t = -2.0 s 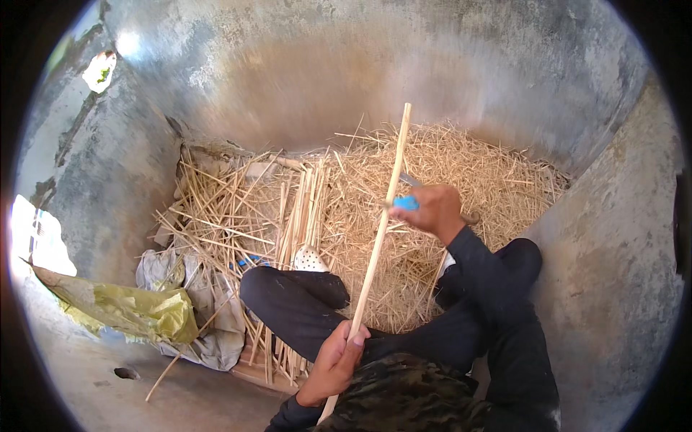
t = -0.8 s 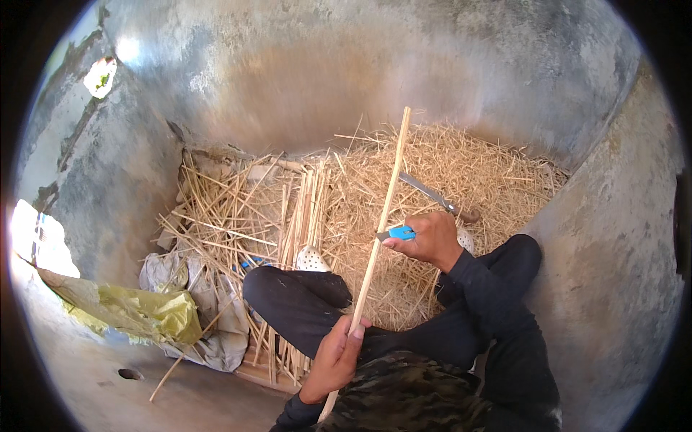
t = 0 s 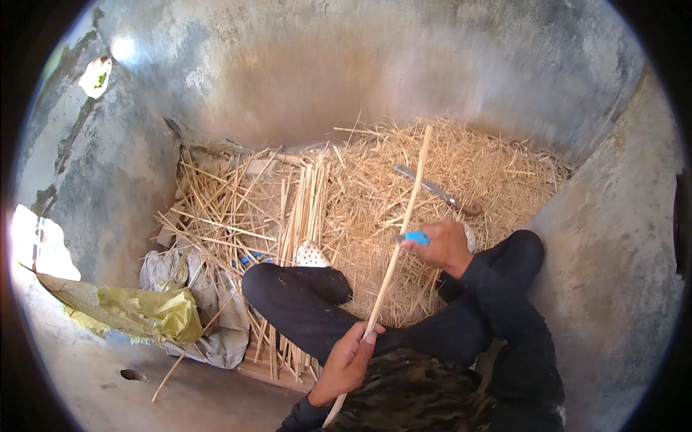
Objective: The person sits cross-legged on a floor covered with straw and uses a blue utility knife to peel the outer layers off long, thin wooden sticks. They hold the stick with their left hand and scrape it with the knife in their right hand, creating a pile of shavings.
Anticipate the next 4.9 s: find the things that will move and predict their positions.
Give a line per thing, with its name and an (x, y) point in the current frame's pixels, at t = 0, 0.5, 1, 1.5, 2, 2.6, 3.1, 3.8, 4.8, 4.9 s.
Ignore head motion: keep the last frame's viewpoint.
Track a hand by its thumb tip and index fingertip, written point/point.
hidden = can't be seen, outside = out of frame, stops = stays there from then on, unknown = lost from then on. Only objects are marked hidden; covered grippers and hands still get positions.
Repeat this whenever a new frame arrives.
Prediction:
long thin wooden stick: (389, 273) (401, 273) (392, 259) (386, 258) (381, 261) (373, 260) (379, 269) (366, 271) (372, 270) (373, 270)
blue utility knife: (416, 238) (465, 165) (417, 238) (418, 210) (395, 266) (405, 211) (422, 191) (399, 218) (412, 178) (413, 173)
left hand: (374, 336)/(381, 331) (376, 351)/(384, 348) (373, 335)/(370, 305) (368, 343)/(365, 310) (360, 334)/(369, 307) (357, 334)/(363, 309) (362, 340)/(365, 315) (355, 335)/(351, 310) (362, 336)/(355, 306) (363, 336)/(356, 306)
right hand: (404, 241)/(427, 236) (451, 159)/(467, 177) (400, 252)/(425, 242) (399, 218)/(427, 221) (381, 274)/(417, 257) (385, 231)/(409, 223) (405, 198)/(428, 204) (383, 226)/(409, 228) (397, 183)/(422, 186) (399, 178)/(424, 180)

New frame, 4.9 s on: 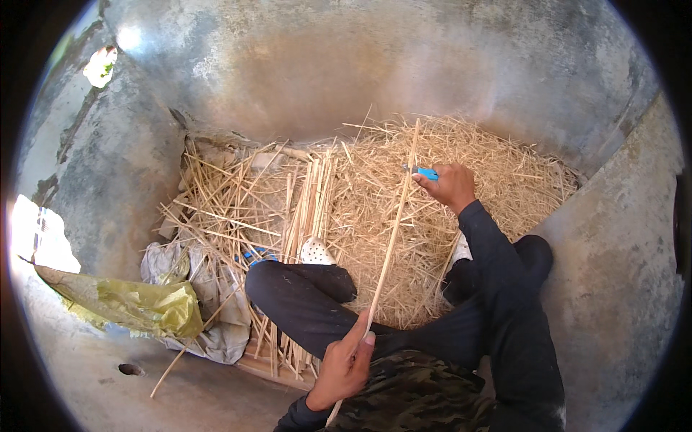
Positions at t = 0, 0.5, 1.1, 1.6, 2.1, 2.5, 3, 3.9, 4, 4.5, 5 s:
long thin wooden stick: (385, 272) (395, 272) (414, 302) (390, 260) (387, 269) (390, 271) (398, 280) (423, 276) (393, 267) (394, 265) (377, 260)
blue utility knife: (427, 173) (449, 194) (488, 144) (417, 273) (413, 239) (418, 237) (437, 215) (504, 157) (495, 171) (401, 283) (396, 256)
left hand: (371, 339)/(366, 308) (374, 342)/(374, 314) (382, 362)/(384, 334) (369, 325)/(376, 300) (370, 340)/(373, 313) (376, 342)/(374, 313) (381, 351)/(377, 323) (382, 360)/(378, 333) (375, 340)/(372, 313) (368, 331)/(384, 311) (358, 319)/(379, 302)
right hand: (413, 178)/(438, 181) (433, 190)/(455, 210) (480, 138)/(496, 157) (403, 281)/(424, 277) (395, 252)/(425, 247) (401, 250)/(428, 241) (421, 219)/(442, 225) (491, 143)/(501, 168) (475, 168)/(480, 186) (388, 290)/(419, 275) (381, 278)/(418, 251)

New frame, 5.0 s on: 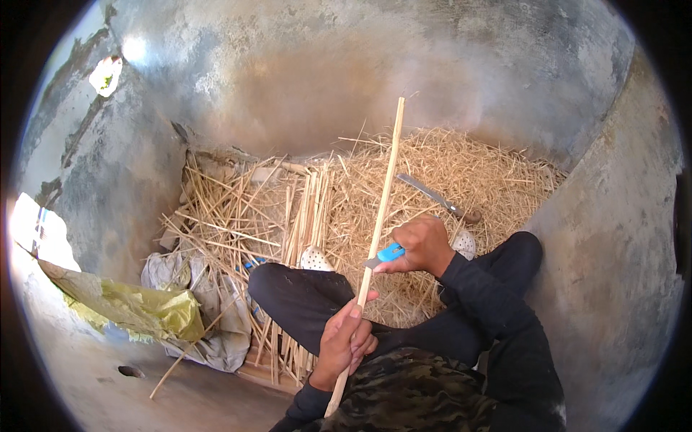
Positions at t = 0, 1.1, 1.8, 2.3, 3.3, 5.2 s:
long thin wooden stick: (372, 254) (378, 267) (375, 261) (366, 257) (392, 259) (386, 253)
blue utility knife: (390, 253) (414, 205) (394, 255) (385, 249) (432, 172) (406, 241)
left hand: (356, 309)/(375, 294) (359, 326)/(372, 311) (365, 318)/(374, 302) (361, 317)/(363, 297) (370, 330)/(378, 313) (373, 320)/(380, 304)
right hand: (377, 274)/(410, 247) (388, 230)/(414, 229) (380, 264)/(407, 250) (369, 266)/(399, 248) (412, 179)/(433, 190) (391, 253)/(413, 245)

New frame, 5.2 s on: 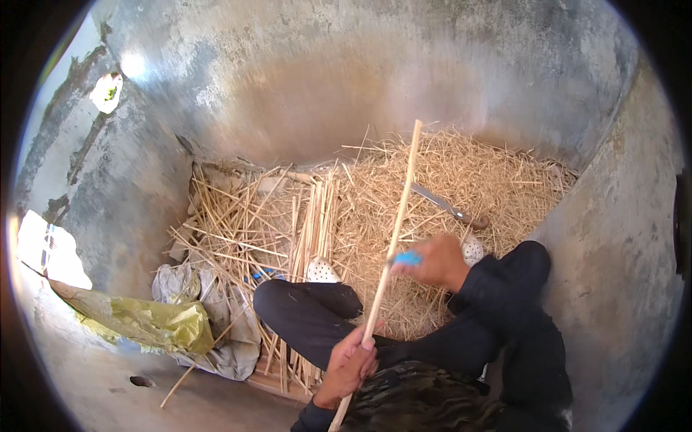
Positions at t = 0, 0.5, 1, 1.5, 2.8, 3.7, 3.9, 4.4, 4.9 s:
long thin wooden stick: (386, 272) (388, 246) (400, 217) (383, 215) (377, 194) (391, 197) (399, 196) (388, 184) (387, 189)
blue utility knife: (408, 258) (410, 228) (424, 195) (413, 193) (397, 187) (420, 160) (440, 141) (404, 183) (409, 169)
left hand: (372, 340)/(381, 323) (382, 289)/(381, 306) (400, 232)/(404, 220) (394, 212)/(397, 197) (378, 213)/(381, 206) (386, 222)/(393, 219) (391, 230)/(399, 222) (389, 192)/(396, 190) (386, 206)/(384, 193)
right hand: (393, 271)/(416, 260) (404, 239)/(422, 231) (418, 203)/(437, 199) (399, 203)/(428, 201) (385, 197)/(412, 196) (408, 163)/(433, 172) (428, 134)/(448, 152) (392, 189)/(414, 191) (394, 179)/(421, 182)

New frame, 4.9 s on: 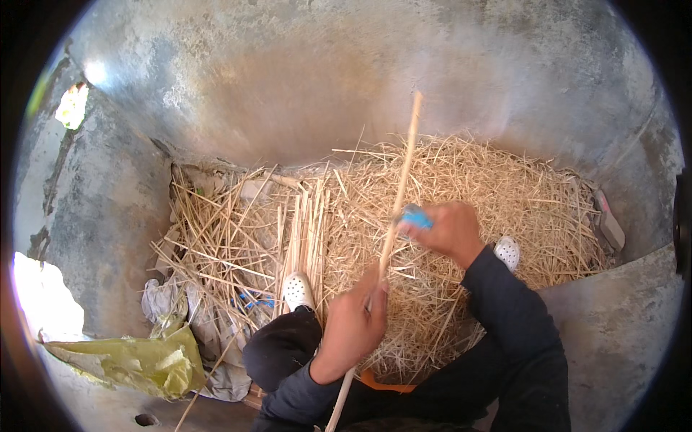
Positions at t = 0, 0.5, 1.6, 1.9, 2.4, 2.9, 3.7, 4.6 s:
long thin wooden stick: (385, 259) (373, 253) (403, 267) (391, 268) (371, 268) (369, 263) (376, 271) (367, 269)
blue utility knife: (416, 219) (395, 240) (449, 170) (438, 185) (402, 237) (394, 240) (412, 211) (394, 257)
left hand: (382, 287)/(380, 262) (371, 293)/(364, 267) (396, 308)/(392, 287) (389, 297)/(389, 280) (371, 293)/(366, 267) (366, 301)/(359, 273) (372, 310)/(365, 279) (370, 293)/(369, 269)
right hand: (395, 238)/(430, 235) (376, 258)/(413, 241) (434, 173)/(461, 181) (432, 160)/(447, 205) (387, 251)/(420, 244) (376, 258)/(412, 248) (396, 221)/(431, 212) (377, 265)/(413, 259)

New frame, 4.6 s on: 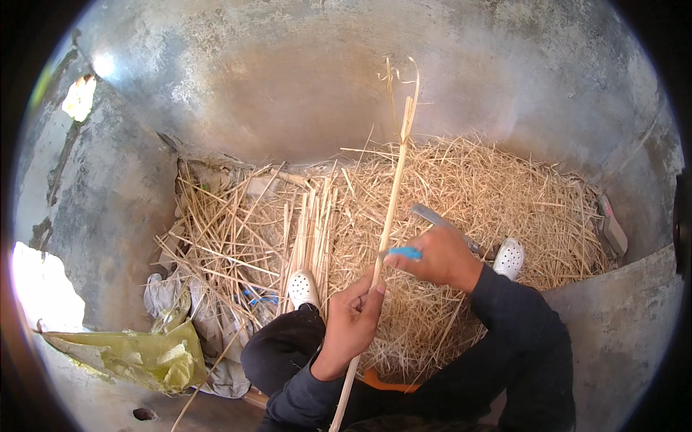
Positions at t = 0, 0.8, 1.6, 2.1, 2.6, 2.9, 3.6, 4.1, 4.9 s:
long thin wooden stick: (379, 264) (387, 259) (405, 266) (379, 265) (380, 261) (374, 265) (393, 264) (379, 262) (372, 257)
blue utility knife: (405, 253) (407, 249) (447, 169) (423, 216) (405, 247) (406, 222) (441, 169) (404, 253) (399, 232)
left hand: (382, 287)/(381, 264) (383, 300)/(377, 275) (399, 308)/(394, 282) (378, 290)/(384, 271) (383, 292)/(380, 267) (380, 291)/(375, 268) (391, 305)/(388, 282) (382, 297)/(378, 271) (373, 310)/(367, 284)
right hand: (389, 261)/(424, 256) (390, 265)/(423, 246) (432, 174)/(459, 181) (403, 219)/(439, 235) (388, 268)/(423, 247) (387, 245)/(422, 229) (425, 167)/(454, 192) (390, 271)/(426, 259) (383, 241)/(417, 232)

